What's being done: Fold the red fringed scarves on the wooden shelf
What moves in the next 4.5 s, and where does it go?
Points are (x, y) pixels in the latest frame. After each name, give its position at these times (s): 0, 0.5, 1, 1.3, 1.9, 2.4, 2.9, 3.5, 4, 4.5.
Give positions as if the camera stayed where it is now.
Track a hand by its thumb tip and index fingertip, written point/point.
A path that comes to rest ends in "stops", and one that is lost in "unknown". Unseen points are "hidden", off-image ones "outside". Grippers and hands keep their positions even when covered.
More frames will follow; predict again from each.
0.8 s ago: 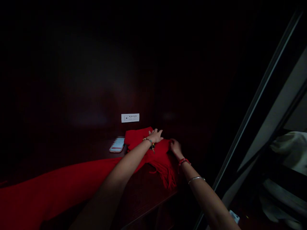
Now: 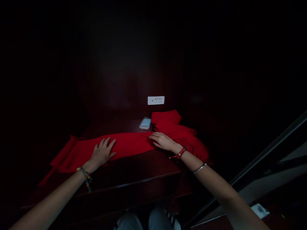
long red fringed scarf: (130, 144) (121, 145) (130, 145) (129, 144) (132, 147) (140, 145) (140, 145) (135, 147) (140, 146) (138, 146)
left hand: (115, 151)/(114, 140) (101, 160)/(100, 148) (113, 141)/(115, 136) (103, 140)/(104, 141) (111, 152)/(114, 148) (136, 148)/(136, 141) (137, 148)/(137, 141) (150, 149)/(149, 147) (146, 146)/(144, 141) (146, 147)/(143, 141)
right hand: (153, 143)/(148, 138) (144, 149)/(140, 147) (152, 133)/(152, 134) (156, 136)/(154, 136) (158, 147)/(154, 144) (153, 143)/(152, 137) (174, 136)/(170, 131) (171, 142)/(167, 141) (151, 146)/(148, 139) (170, 138)/(167, 131)

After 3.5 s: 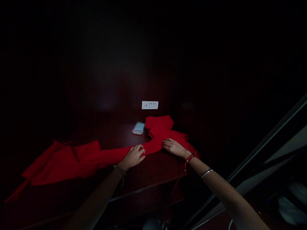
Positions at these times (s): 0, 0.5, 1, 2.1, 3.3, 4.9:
long red fringed scarf: (129, 153) (133, 153) (132, 153) (120, 156) (133, 131) (112, 153)
left hand: (144, 155)/(143, 154) (140, 153)/(137, 147) (140, 153)/(137, 147) (115, 156)/(114, 154) (142, 114)/(145, 111) (79, 159)/(80, 153)
right hand: (165, 148)/(161, 147) (145, 152)/(142, 145) (164, 144)/(162, 136) (127, 163)/(127, 162) (151, 126)/(146, 124) (141, 157)/(138, 152)

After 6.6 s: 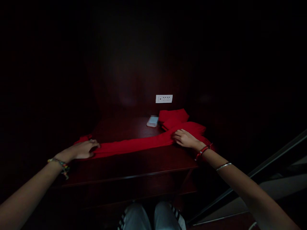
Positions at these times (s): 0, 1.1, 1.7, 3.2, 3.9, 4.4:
long red fringed scarf: (135, 145) (127, 146) (130, 146) (123, 148) (131, 147) (131, 148)
left hand: (92, 152)/(100, 148) (105, 145)/(104, 144) (109, 155)/(117, 150) (88, 154)/(96, 152) (117, 152)/(121, 146) (127, 149)/(126, 142)
right hand: (175, 140)/(172, 138) (151, 145)/(150, 140) (149, 148)/(146, 142) (146, 146)/(140, 145) (149, 148)/(141, 147) (140, 147)/(137, 139)

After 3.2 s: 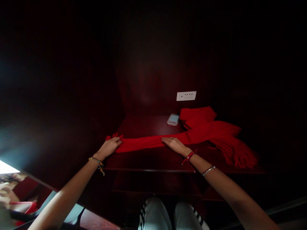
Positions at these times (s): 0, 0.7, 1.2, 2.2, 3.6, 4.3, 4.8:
long red fringed scarf: (145, 142) (152, 142) (152, 143) (150, 142) stops
left hand: (117, 145)/(123, 143) (141, 145)/(143, 140) (148, 144)/(148, 137) (139, 149)/(136, 141) (126, 144)/(127, 138) (128, 147)/(131, 139) (130, 144)/(131, 140)
right hand: (167, 143)/(160, 141) (170, 145)/(162, 144) (161, 143)/(158, 135) unknown

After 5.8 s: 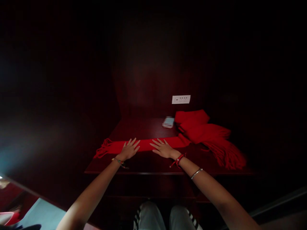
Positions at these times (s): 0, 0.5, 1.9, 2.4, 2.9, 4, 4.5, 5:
long red fringed scarf: (145, 145) (148, 142) (146, 139) (144, 140) (136, 142) stops
red fringed scarf: (211, 137) (211, 137) (209, 135) (209, 134) (198, 136) (190, 135) stops
left hand: (139, 147)/(140, 141) (140, 146)/(140, 139) (147, 140)/(145, 135) (146, 139)/(145, 135) (144, 139)/(144, 136) (158, 144)/(158, 136) (152, 141)/(150, 135) (165, 139)/(158, 128)
right hand: (152, 151)/(150, 144) (160, 145)/(161, 138) (209, 132)/(202, 125) (213, 128)/(210, 126) (163, 140)/(164, 137) (220, 118)/(219, 116) (172, 144)/(168, 140) (213, 132)/(213, 132)

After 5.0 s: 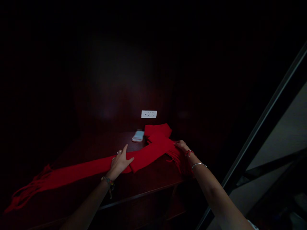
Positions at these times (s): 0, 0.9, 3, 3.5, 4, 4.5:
long red fringed scarf: (96, 167) (96, 167) (96, 167) (96, 167) (96, 167) (94, 158)
red fringed scarf: (156, 149) (158, 152) (153, 142) (150, 139) (158, 127) (153, 139)
left hand: (133, 157)/(126, 144) (130, 158)/(125, 146) (117, 148)/(117, 146) (133, 162)/(134, 147) (139, 129)/(138, 119) (120, 151)/(118, 145)
right hand: (175, 144)/(175, 144) (147, 155)/(146, 148) (161, 136)/(161, 132) (157, 130)/(157, 127) (172, 114)/(171, 115) (148, 131)/(145, 125)

